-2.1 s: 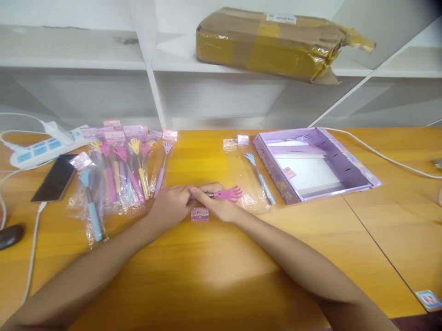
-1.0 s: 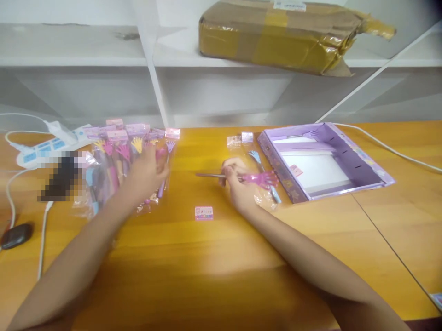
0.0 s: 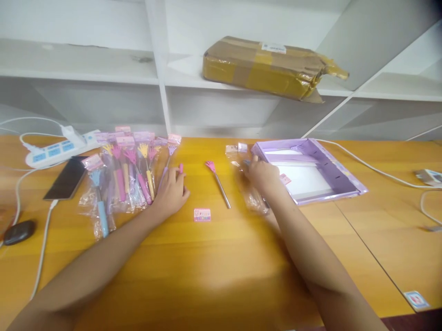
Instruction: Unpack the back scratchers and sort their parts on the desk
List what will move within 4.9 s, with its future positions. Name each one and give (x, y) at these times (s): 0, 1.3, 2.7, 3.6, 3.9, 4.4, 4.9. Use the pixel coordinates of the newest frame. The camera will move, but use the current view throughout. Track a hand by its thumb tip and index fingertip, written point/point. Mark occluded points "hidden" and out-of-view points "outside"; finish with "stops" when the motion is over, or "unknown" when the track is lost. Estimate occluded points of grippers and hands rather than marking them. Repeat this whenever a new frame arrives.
blue claw with metal shaft: hidden hidden (188, 224) (189, 225) (188, 221) (176, 216) (190, 222)
blue handle sleeve: hidden (272, 210) (180, 270) (177, 272) (173, 263) (154, 251) (168, 255)
clear plastic wrapper: (254, 180) (255, 180) (189, 240) (188, 240) (184, 237) (176, 223) (192, 213)
pink paper label: (242, 148) (239, 139) (200, 184) (204, 187) (211, 186) (209, 212) (209, 212)
left hand: (182, 186)/(186, 175) (186, 185)/(190, 176) (200, 201)/(201, 211) (202, 206)/(202, 212) (207, 198)/(210, 208) (199, 193)/(197, 211) (193, 195)/(210, 219)
right hand: (250, 168)/(256, 164) (253, 171)/(243, 148) (202, 189)/(204, 188) (209, 183)/(205, 181) (211, 176)/(213, 181) (204, 207)/(203, 203) (216, 174)/(209, 183)

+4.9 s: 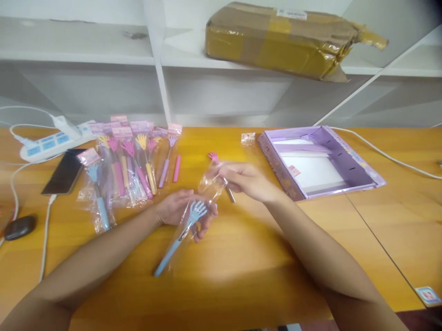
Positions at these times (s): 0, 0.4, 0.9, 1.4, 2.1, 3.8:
blue claw with metal shaft: (191, 221) (201, 197) (210, 200) (210, 203) (222, 177) (245, 165)
blue handle sleeve: (167, 258) (182, 228) (178, 233) (179, 233) (205, 199) (180, 163)
clear plastic wrapper: (193, 213) (223, 153) (273, 137) (257, 172) (263, 187) (263, 187)
left hand: (194, 190)/(214, 215) (204, 216)/(213, 226) (205, 221)/(209, 227) (205, 216)/(210, 228) (214, 213)/(214, 216) (175, 170)/(180, 158)
right hand: (221, 167)/(212, 177) (230, 161)/(223, 158) (273, 131)/(276, 134) (252, 153)/(262, 147) (213, 179)/(229, 192) (236, 154)/(248, 161)

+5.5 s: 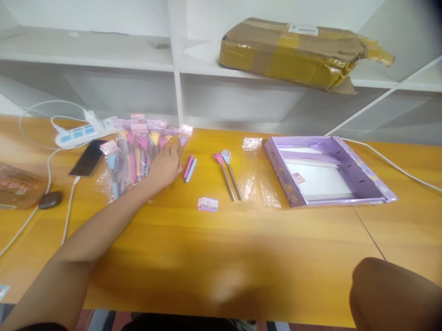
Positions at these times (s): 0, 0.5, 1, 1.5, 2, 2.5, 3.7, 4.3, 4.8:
purple claw with metal shaft: (182, 142) (184, 143) (238, 214) (199, 230) (191, 231) (192, 231) (235, 222) (224, 234) (225, 223)
purple handle sleeve: hidden hidden (207, 223) (161, 261) (144, 258) (145, 256) (193, 245) (186, 248) (186, 241)
clear plastic wrapper: (181, 145) (179, 150) (226, 215) (185, 242) (171, 247) (170, 247) (226, 226) (331, 161) (272, 180)
pink paper label: (186, 131) (193, 124) (209, 158) (229, 202) (212, 211) (215, 216) (200, 212) stops
left hand: (176, 163)/(175, 151) (180, 161)/(181, 153) (213, 231)/(214, 220) (206, 221)/(209, 215) (202, 240)/(213, 218) (200, 242)/(214, 223) (188, 258)/(195, 266) (195, 264)/(194, 263) (185, 277)/(185, 253)

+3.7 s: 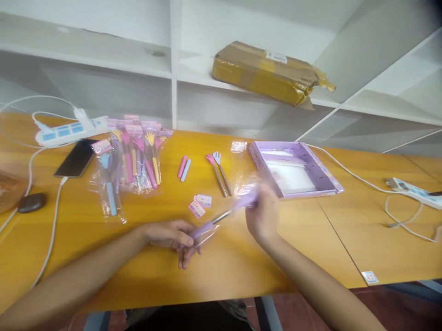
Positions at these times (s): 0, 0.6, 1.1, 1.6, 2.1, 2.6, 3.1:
purple claw with metal shaft: (235, 206) (227, 217) (225, 209) (227, 218) (242, 250) (239, 239) (253, 256)
purple handle sleeve: (200, 231) (192, 234) (192, 229) (191, 233) (200, 240) (201, 222) (209, 231)
clear plastic wrapper: (224, 214) (299, 158) (257, 177) (248, 176) (258, 173) stops
left hand: (192, 246)/(198, 255) (199, 250)/(196, 253) (191, 263)/(186, 245) (195, 257)/(182, 245) (200, 242)/(190, 245) (193, 218)/(188, 223) (199, 220)/(186, 228)

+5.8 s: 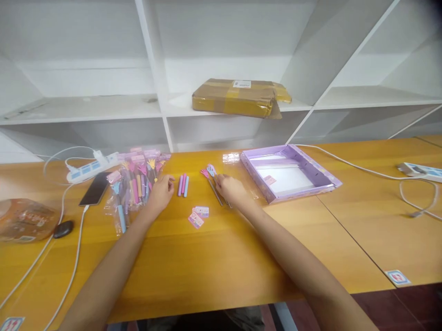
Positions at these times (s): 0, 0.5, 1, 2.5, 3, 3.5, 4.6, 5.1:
yellow claw with metal shaft: (152, 166) (152, 166) (152, 164) (206, 223) (204, 224) (206, 234) (234, 210) (234, 222)
yellow handle sleeve: (160, 189) (160, 189) (158, 197) (182, 259) (177, 256) hidden (216, 230) (213, 240)
clear plastic wrapper: (154, 176) (154, 176) (154, 171) (190, 245) (188, 241) (189, 245) (250, 188) (270, 151)
pink paper label: hidden hidden hidden (219, 204) (219, 207) (236, 194) (200, 215) (200, 215)
wrapped pink back scratcher: (159, 169) (159, 169) (159, 172) (166, 204) stops
left hand: (172, 186)/(175, 182) (153, 174)/(154, 171) (159, 180)/(152, 172) (215, 224)/(215, 214) (213, 228)/(219, 210) (212, 251)/(227, 243) (217, 235)/(223, 242) (218, 256)/(212, 252)
right hand: (219, 182)/(220, 184) (226, 199)/(227, 202) (230, 201)/(233, 208) (221, 207)/(222, 197) (229, 203)/(224, 203) (235, 192)/(236, 201) (280, 166)/(269, 168) (271, 141)/(273, 144)

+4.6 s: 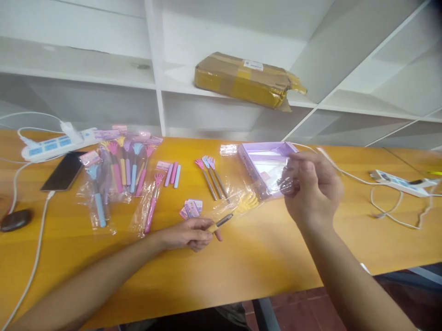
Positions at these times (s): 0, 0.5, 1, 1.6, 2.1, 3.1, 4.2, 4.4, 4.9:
yellow claw with metal shaft: (237, 210) (237, 223) (231, 212) (229, 209) (227, 204) (248, 256) (328, 238) (244, 181) (213, 167)
yellow handle sleeve: (212, 228) (207, 238) (206, 232) (206, 230) (206, 226) (212, 236) (181, 174) (183, 174) (187, 175)
clear plastic wrapper: (266, 188) (276, 146) (241, 172) (234, 168) (243, 178) stops
left hand: (214, 236)/(218, 241) (214, 258)/(205, 252) (212, 249)/(201, 243) (212, 248)/(200, 239) (215, 244)/(202, 236) (198, 224)/(199, 234) (175, 183)/(175, 177) (180, 177)/(185, 172) (163, 168)/(161, 166)
right hand: (300, 164)/(283, 165) (277, 134)/(278, 138) (236, 158)/(242, 149) (232, 170)/(237, 164) (240, 181)/(239, 181) (224, 235)/(235, 259) (296, 229)/(306, 249) (237, 180)/(248, 193) (212, 174)/(211, 174)

